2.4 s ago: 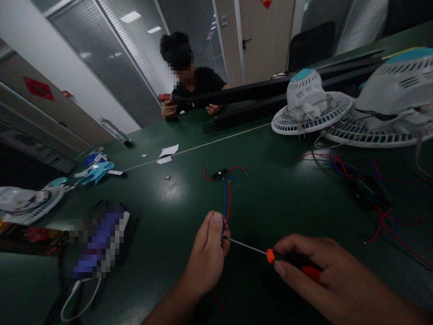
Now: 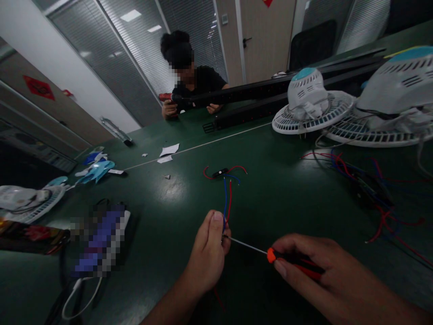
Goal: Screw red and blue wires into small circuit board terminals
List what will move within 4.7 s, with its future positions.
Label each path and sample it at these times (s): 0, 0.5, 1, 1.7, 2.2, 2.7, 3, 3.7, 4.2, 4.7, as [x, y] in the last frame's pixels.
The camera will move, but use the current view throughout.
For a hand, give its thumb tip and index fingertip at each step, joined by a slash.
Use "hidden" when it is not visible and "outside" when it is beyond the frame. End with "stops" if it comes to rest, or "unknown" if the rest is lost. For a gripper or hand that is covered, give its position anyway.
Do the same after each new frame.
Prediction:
right hand: [281, 266]/[274, 270] [279, 257]/[279, 279] [282, 261]/[281, 287] [281, 264]/[279, 285] [279, 263]/[279, 282] [280, 266]/[278, 282] [281, 263]/[278, 277] [278, 268]/[269, 271] [276, 265]/[270, 272] [280, 260]/[273, 260]

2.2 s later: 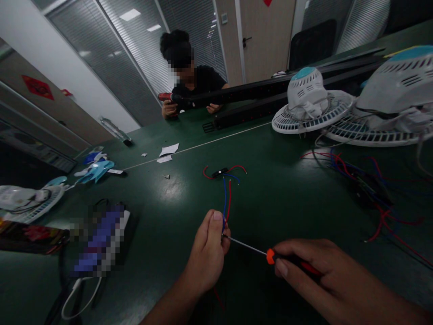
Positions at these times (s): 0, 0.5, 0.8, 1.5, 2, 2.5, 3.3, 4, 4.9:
right hand: [279, 263]/[279, 282] [280, 265]/[278, 281] [281, 262]/[277, 276] [278, 267]/[269, 270] [276, 264]/[269, 271] [280, 259]/[273, 259] [281, 262]/[281, 285] [278, 261]/[283, 285] [280, 264]/[276, 277]

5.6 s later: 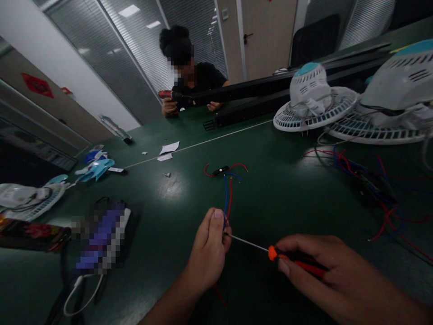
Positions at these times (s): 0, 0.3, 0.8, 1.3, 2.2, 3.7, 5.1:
right hand: [283, 261]/[276, 270] [283, 262]/[275, 268] [285, 261]/[276, 267] [283, 260]/[275, 264] [285, 258]/[283, 282] [283, 257]/[275, 267] [286, 263]/[280, 272]

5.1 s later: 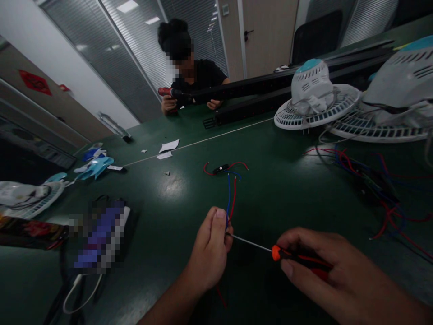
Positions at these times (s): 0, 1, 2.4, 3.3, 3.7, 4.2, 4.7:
right hand: [286, 261]/[281, 270] [283, 257]/[280, 278] [284, 262]/[275, 268] [287, 256]/[295, 290] [283, 262]/[281, 280] [281, 263]/[277, 273] [280, 259]/[275, 259]

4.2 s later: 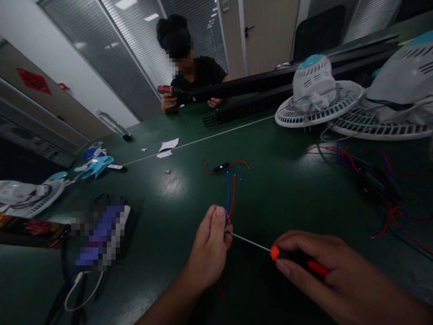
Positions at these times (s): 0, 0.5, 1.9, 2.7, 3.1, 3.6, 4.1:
right hand: [282, 262]/[278, 271] [282, 257]/[276, 257] [285, 257]/[281, 278] [283, 260]/[280, 271] [286, 263]/[279, 270] [285, 258]/[277, 264] [282, 262]/[276, 265]

